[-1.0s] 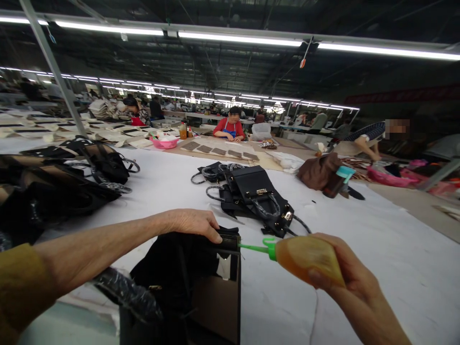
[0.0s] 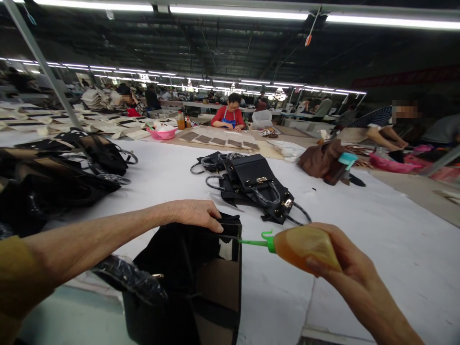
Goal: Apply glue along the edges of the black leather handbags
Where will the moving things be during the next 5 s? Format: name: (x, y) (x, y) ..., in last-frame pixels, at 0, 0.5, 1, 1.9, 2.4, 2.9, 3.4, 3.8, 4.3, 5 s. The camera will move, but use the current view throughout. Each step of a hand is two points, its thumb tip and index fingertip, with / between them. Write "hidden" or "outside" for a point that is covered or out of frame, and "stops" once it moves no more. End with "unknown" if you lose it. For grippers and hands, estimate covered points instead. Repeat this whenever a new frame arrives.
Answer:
glue squeeze bottle with green nozzle: (302, 248) (297, 263) (293, 280) (287, 308) (295, 294) (283, 260) (280, 255) (279, 259) (275, 264) (271, 278)
black handbag with brown side panels: (185, 283) (187, 285) (189, 285) (194, 279) (182, 267) (196, 253) (195, 270) (195, 275) (194, 281) (192, 289)
left hand: (221, 231)/(217, 236) (222, 238)/(215, 237) (224, 238)/(217, 238) (224, 247)/(218, 247) (217, 242)/(206, 238) (212, 233)/(208, 227) (207, 253)/(214, 243) (204, 258)/(213, 247) (202, 267)/(214, 255) (199, 275)/(213, 266)
right hand: (305, 249)/(306, 232) (300, 267)/(301, 245) (295, 285)/(296, 261) (285, 315)/(284, 290) (299, 292)/(296, 275) (287, 257)/(284, 251) (282, 256)/(286, 247) (281, 259)/(285, 250) (276, 263)/(280, 254) (270, 280)/(275, 268)

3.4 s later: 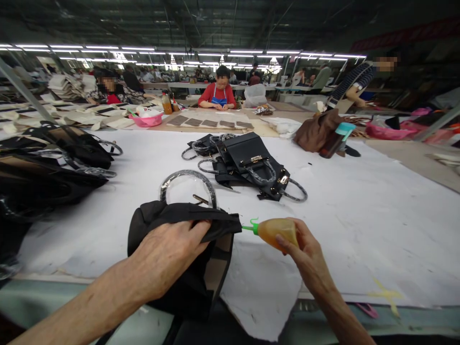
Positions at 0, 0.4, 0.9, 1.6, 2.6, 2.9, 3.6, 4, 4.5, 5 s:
glue squeeze bottle with green nozzle: (276, 232) (275, 235) (271, 241) (267, 253) (268, 259) (268, 263) (270, 282) (271, 293) (274, 312) (279, 313)
black handbag with brown side panels: (187, 257) (187, 261) (187, 268) (185, 275) (185, 283) (185, 281) (186, 278) (187, 275) stops
left hand: (199, 238)/(206, 227) (196, 243)/(206, 232) (195, 252)/(207, 240) (192, 260)/(206, 251) (193, 272)/(203, 264) (193, 270)/(203, 264) (196, 266)/(205, 257) (199, 263)/(205, 254) (202, 258)/(207, 247) (203, 259)/(208, 246)
right hand: (277, 232)/(282, 223) (276, 235)/(280, 226) (272, 240)/(276, 230) (266, 256)/(271, 244) (269, 254)/(273, 255) (269, 257)/(273, 259) (271, 279)/(273, 277) (275, 292)/(273, 287) (279, 306)/(275, 303) (280, 301)/(275, 306)

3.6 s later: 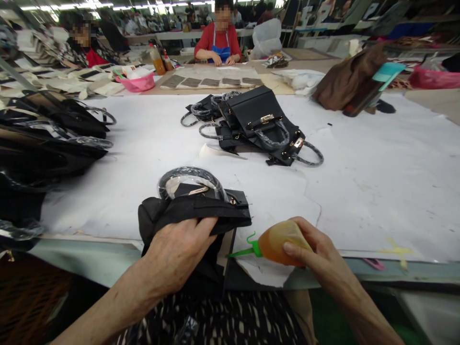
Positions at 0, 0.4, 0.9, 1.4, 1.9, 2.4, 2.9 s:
glue squeeze bottle with green nozzle: (280, 243) (282, 253) (284, 269) (289, 269) (289, 275) (294, 290) (291, 279)
left hand: (202, 229)/(211, 221) (205, 227)/(211, 218) (208, 222)/(213, 212) stops
right hand: (283, 242)/(283, 238) (286, 253)/(284, 248) (290, 265)/(285, 261) (291, 260)/(284, 262) (293, 261)/(282, 264) (298, 277)/(291, 281) (289, 281)/(292, 261)

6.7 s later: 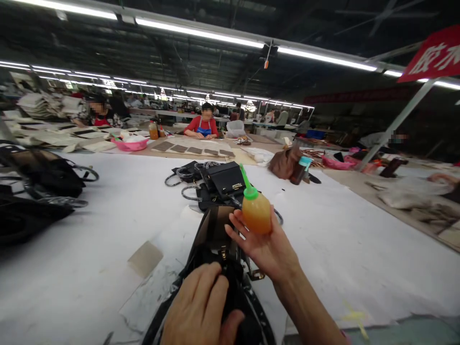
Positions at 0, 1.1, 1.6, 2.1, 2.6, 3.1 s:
glue squeeze bottle with green nozzle: (256, 211) (254, 221) (252, 225) (254, 227) (254, 228) (252, 231)
black handbag with brown side panels: (214, 283) (210, 267) (200, 270) (205, 271) (209, 270) (204, 284)
left hand: (234, 308)/(228, 269) (189, 287)/(213, 290) (188, 255)/(186, 264) (175, 252)/(175, 243) (180, 255)/(173, 236) (176, 266)/(165, 256)
right hand: (267, 201)/(246, 206) (272, 208)/(244, 210) (263, 217)/(245, 217) (269, 216)/(248, 217) (271, 217)/(245, 219) (269, 217)/(249, 217)

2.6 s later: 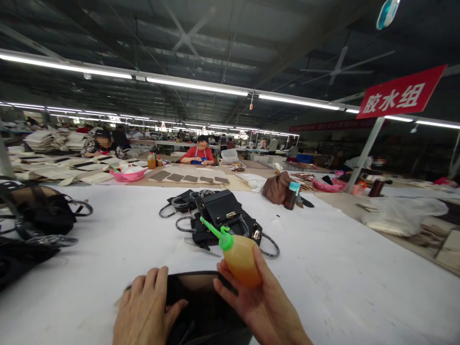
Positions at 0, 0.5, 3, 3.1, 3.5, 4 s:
glue squeeze bottle with green nozzle: (241, 258) (239, 261) (240, 258) (241, 259) (244, 261) (281, 279)
black handbag with brown side panels: (200, 309) (194, 326) (202, 288) (201, 289) (201, 292) (206, 303)
left hand: (172, 295)/(165, 274) (167, 309)/(156, 298) unknown
right hand: (254, 246)/(233, 249) (252, 246)/(237, 247) (258, 245)/(238, 247) (260, 245)/(239, 248) (262, 248)/(240, 249) (295, 257)/(270, 262)

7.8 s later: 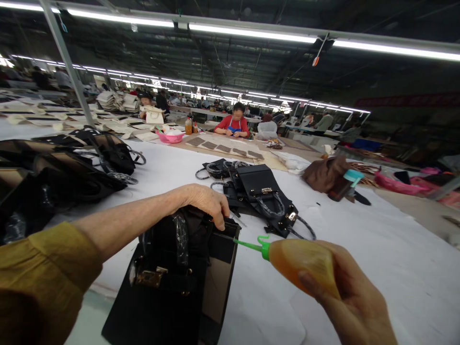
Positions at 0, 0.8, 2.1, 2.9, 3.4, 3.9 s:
glue squeeze bottle with green nozzle: (300, 265) (292, 286) (279, 324) (285, 308) (268, 273) (263, 273)
black handbag with brown side panels: (176, 278) (181, 284) (185, 280) (200, 246) (190, 254) (184, 265)
left hand: (224, 231)/(222, 228) (223, 228)/(219, 226) (221, 228)/(219, 227) (220, 224)/(217, 226) (212, 241)/(217, 243) (206, 253)/(215, 251)
right hand: (304, 262)/(309, 249) (293, 290)/(298, 268) (278, 322)/(285, 304) (288, 301)/(291, 292) (269, 272)/(274, 263) (262, 272)/(268, 264)

